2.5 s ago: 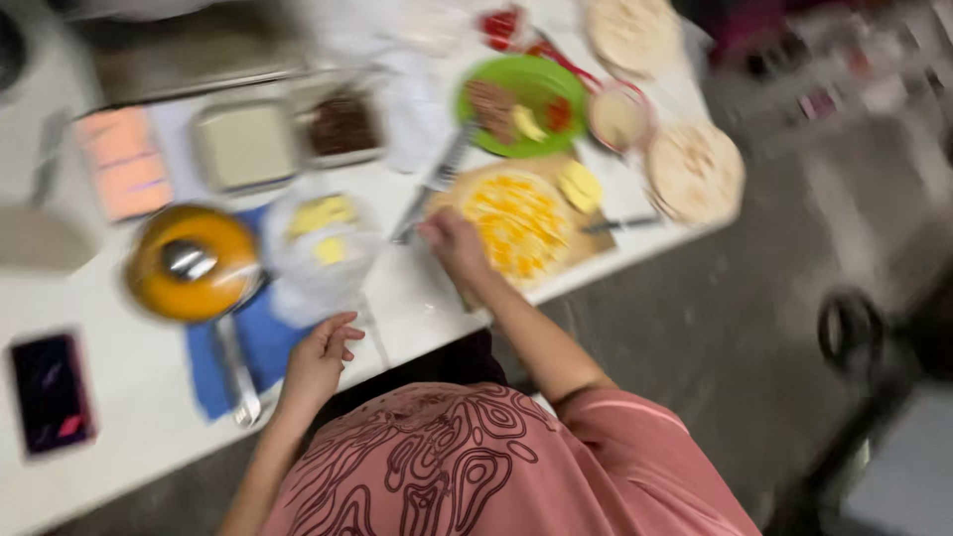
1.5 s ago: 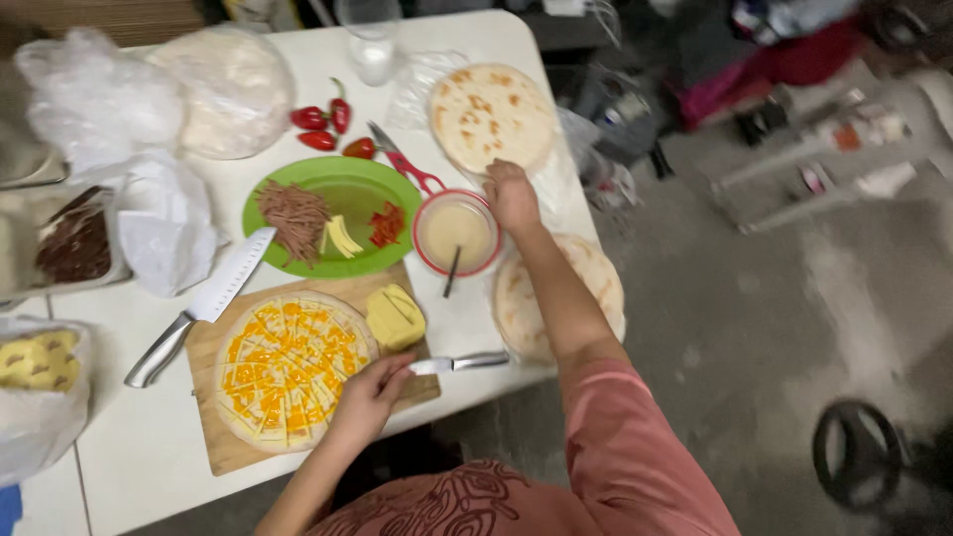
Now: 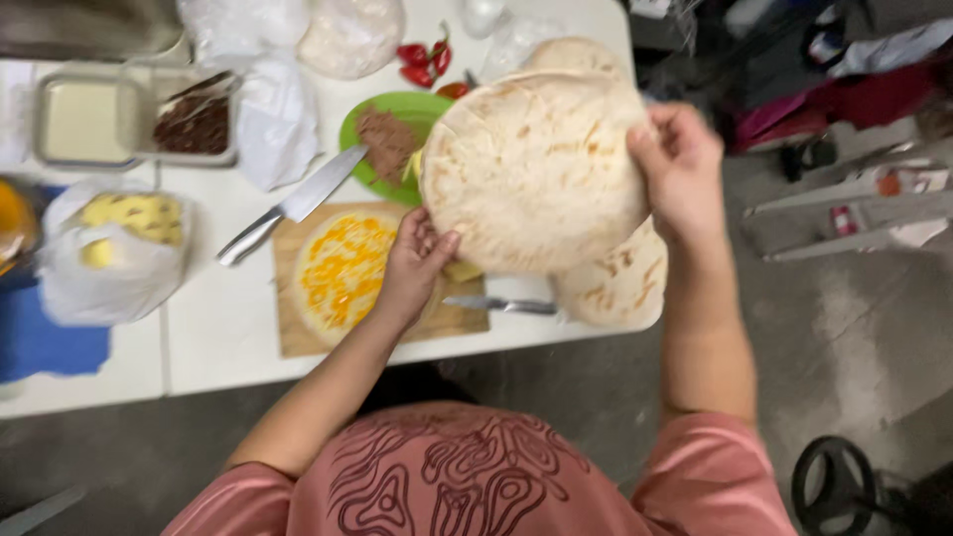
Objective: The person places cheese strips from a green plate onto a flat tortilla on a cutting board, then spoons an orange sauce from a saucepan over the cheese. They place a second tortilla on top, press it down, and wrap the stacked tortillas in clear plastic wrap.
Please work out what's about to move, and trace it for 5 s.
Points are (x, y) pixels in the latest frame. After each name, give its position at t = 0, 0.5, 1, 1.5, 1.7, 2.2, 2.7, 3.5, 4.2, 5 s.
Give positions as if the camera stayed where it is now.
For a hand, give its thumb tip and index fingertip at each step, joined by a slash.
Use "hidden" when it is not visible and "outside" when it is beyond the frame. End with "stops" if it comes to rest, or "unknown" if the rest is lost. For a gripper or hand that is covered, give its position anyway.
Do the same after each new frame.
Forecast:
plain flour tortilla: (536, 168) (396, 316) (389, 271) (395, 278) (394, 278) (395, 280) (392, 279) (377, 276) (370, 278) (381, 273)
left hand: (452, 239)/(438, 213) (354, 298)/(346, 298) (354, 245)/(347, 243) (361, 256)/(346, 251) (359, 259)/(340, 244) (360, 270)/(349, 249) (355, 272)/(341, 247) (373, 319)/(336, 278) (401, 364)/(409, 313) (408, 352)/(419, 307)
right hand: (634, 130)/(637, 122) (477, 308)/(478, 306) (461, 274)/(468, 271) (466, 292)/(478, 291) (466, 296)/(483, 297) (460, 308)/(483, 303) (462, 300)/(470, 294) (420, 287)/(435, 252) (458, 331)/(461, 325) (459, 303)/(458, 292)

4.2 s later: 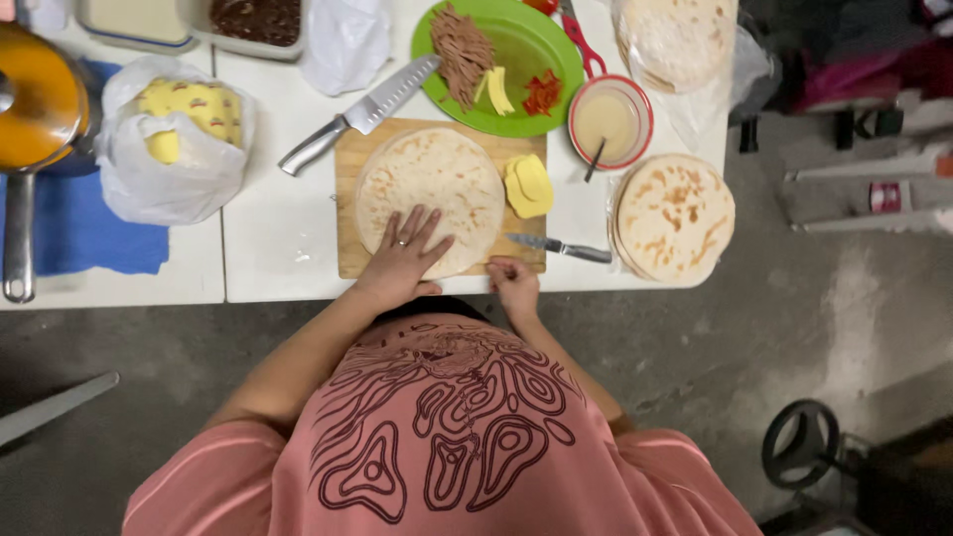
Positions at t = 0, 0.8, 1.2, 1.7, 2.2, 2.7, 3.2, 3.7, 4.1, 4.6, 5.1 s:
plain flour tortilla: (429, 199) (436, 196) (436, 196) (436, 196) (434, 198) (421, 204) (410, 212) (406, 220) (413, 218) (419, 212) (448, 210)
left hand: (434, 292)/(447, 241) (441, 280)/(455, 236) (439, 282)/(455, 237) (440, 281)/(455, 237) (441, 280)/(455, 237) (440, 250)/(402, 197) (416, 238)/(369, 204) (387, 243)/(340, 222) (383, 273)/(364, 275) (349, 268)/(337, 272) (325, 242)/(307, 238)
right hand: (490, 265)/(493, 259) (495, 237)/(494, 225) (492, 236)/(494, 225) (488, 223)/(493, 224) (485, 241)/(492, 252) (451, 207)/(457, 171) (436, 190)/(441, 154) (436, 185)/(435, 148) (453, 180)/(460, 151) (440, 175)/(446, 150) (639, 232)/(642, 237)

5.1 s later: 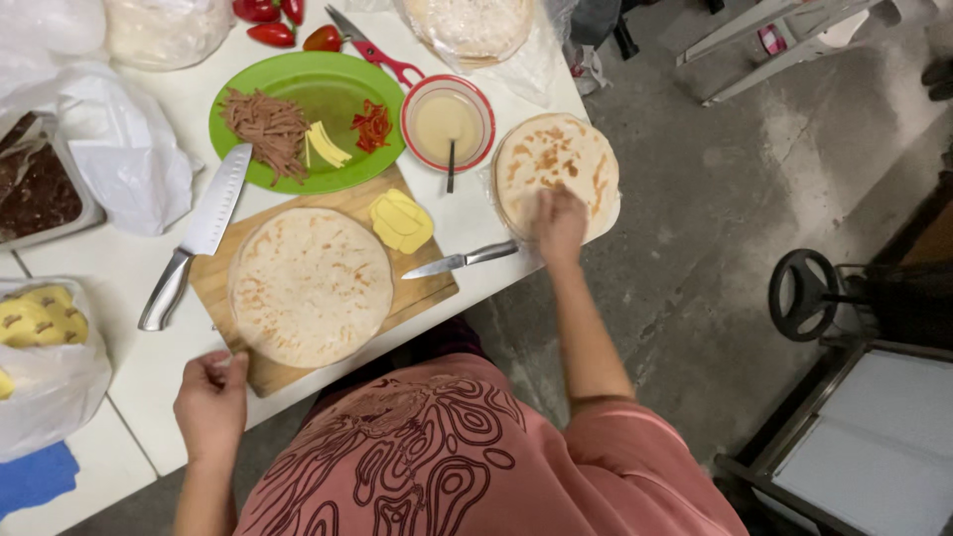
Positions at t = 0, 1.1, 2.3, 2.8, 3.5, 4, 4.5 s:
clear plastic wrap sheet: (466, 27) (435, 23) (545, 199) (519, 172) (508, 171) (502, 192) (503, 192)
left hand: (242, 355)/(224, 360) (479, 253)/(472, 240) (488, 160)/(492, 165) (437, 190)/(429, 184) (463, 215)/(443, 199) (442, 244)/(418, 217) (437, 246)/(421, 225)
right hand: (542, 194)/(548, 195) (437, 89)/(440, 83) (568, 163)/(559, 168) (541, 101)/(544, 124) (540, 147)/(536, 144) (530, 149)/(539, 148) (532, 140)/(540, 144)

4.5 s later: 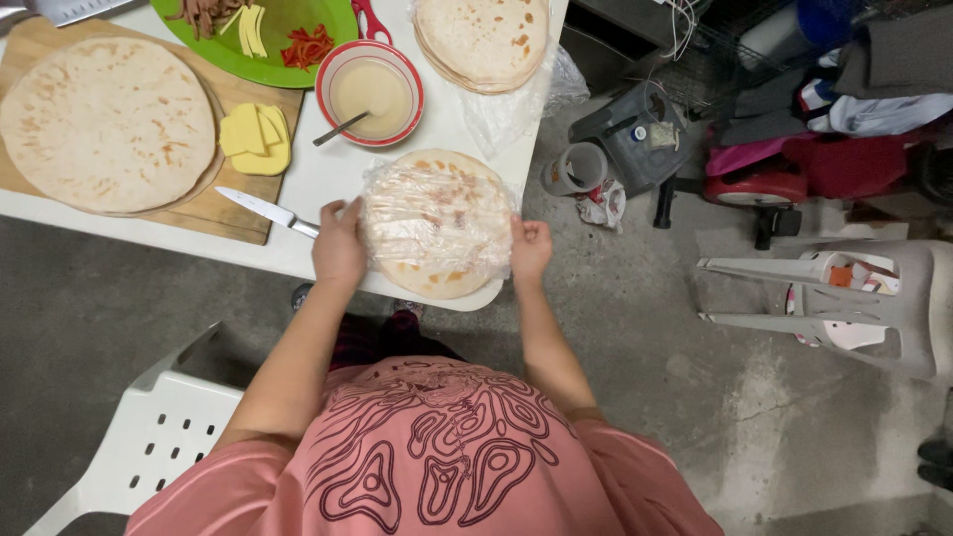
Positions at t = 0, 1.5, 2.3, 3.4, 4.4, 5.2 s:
plain flour tortilla: (107, 125) (107, 125) (107, 125) (124, 131) (287, 165) (460, 223)
clear plastic wrap sheet: (438, 219) (447, 223) (452, 225) (514, 225) (514, 225) hidden
left hand: (356, 226)/(357, 198) (440, 269)/(401, 193) (399, 223)/(384, 189) (184, 201)/(181, 213) (277, 195)/(263, 182) (413, 206)/(405, 198)
right hand: (515, 210)/(522, 220) (610, 275)/(610, 274) (532, 222)/(532, 215) (263, 122)/(306, 111) (434, 200)/(450, 185) (520, 238)/(532, 233)

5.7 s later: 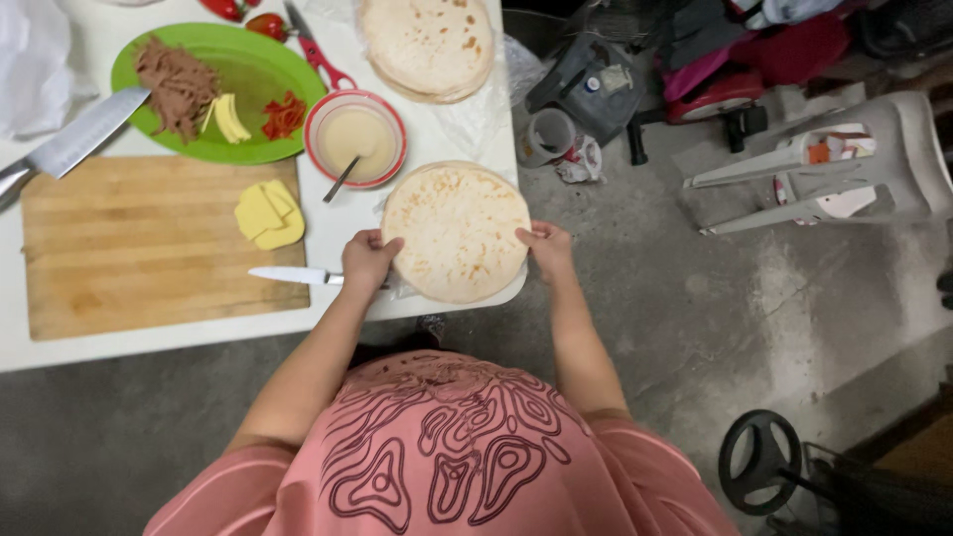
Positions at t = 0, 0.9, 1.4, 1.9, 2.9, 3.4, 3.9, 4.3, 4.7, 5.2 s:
left hand: (400, 241)/(385, 238) (381, 264)/(369, 265) (382, 254)/(369, 252) (396, 256)/(380, 255) (437, 289)/(417, 288) (433, 293)/(414, 297) (464, 334)/(451, 264) (472, 326)/(458, 266) (471, 331)/(457, 262) (474, 326)/(459, 258)
right hand: (516, 229)/(524, 222) (503, 240)/(515, 234) (501, 231)/(513, 227) (498, 225)/(523, 203) (440, 240)/(453, 193) (428, 264)/(437, 215) (484, 201)/(482, 191) (483, 192)/(485, 189) (487, 191)/(490, 185) (486, 185)/(495, 182)

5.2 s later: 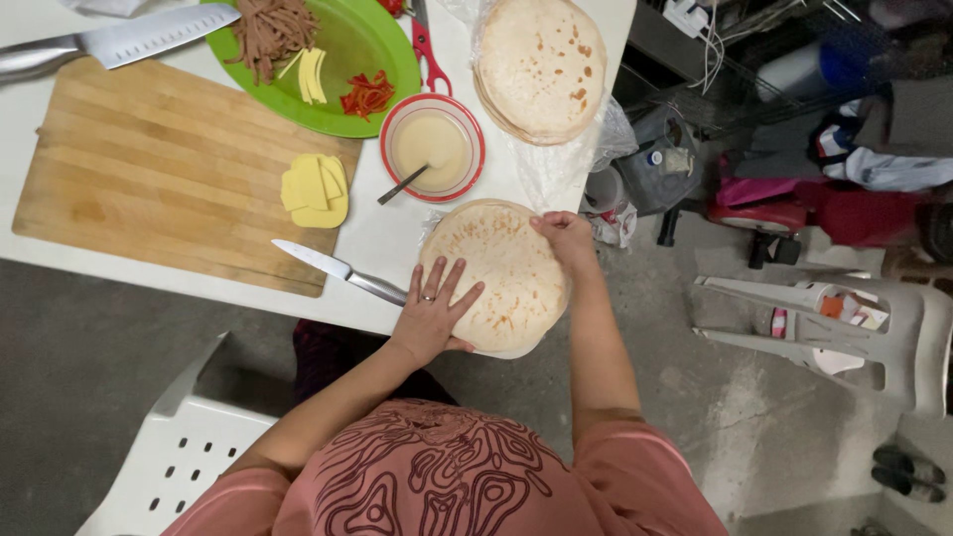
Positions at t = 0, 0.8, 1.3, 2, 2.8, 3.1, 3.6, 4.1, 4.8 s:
plain flour tortilla: (494, 277) (501, 263) (497, 254) (478, 250) (466, 237) (466, 240) (463, 249) (457, 265) (473, 275)
left hand: (469, 356)/(482, 285) (421, 269)/(411, 249) (422, 243)/(410, 230) (447, 279)/(457, 238) (464, 321)/(495, 289) (468, 321)/(497, 299) (470, 332)/(498, 308) (468, 348)/(496, 320) (425, 273)/(403, 238)
right hand: (532, 219)/(541, 218) (493, 255)/(507, 224) (494, 249)/(507, 223) (539, 266)/(551, 258) (484, 295)/(491, 293) (494, 306)/(497, 302) (510, 298)/(520, 294) (527, 274)/(527, 264) (501, 258)/(512, 230)

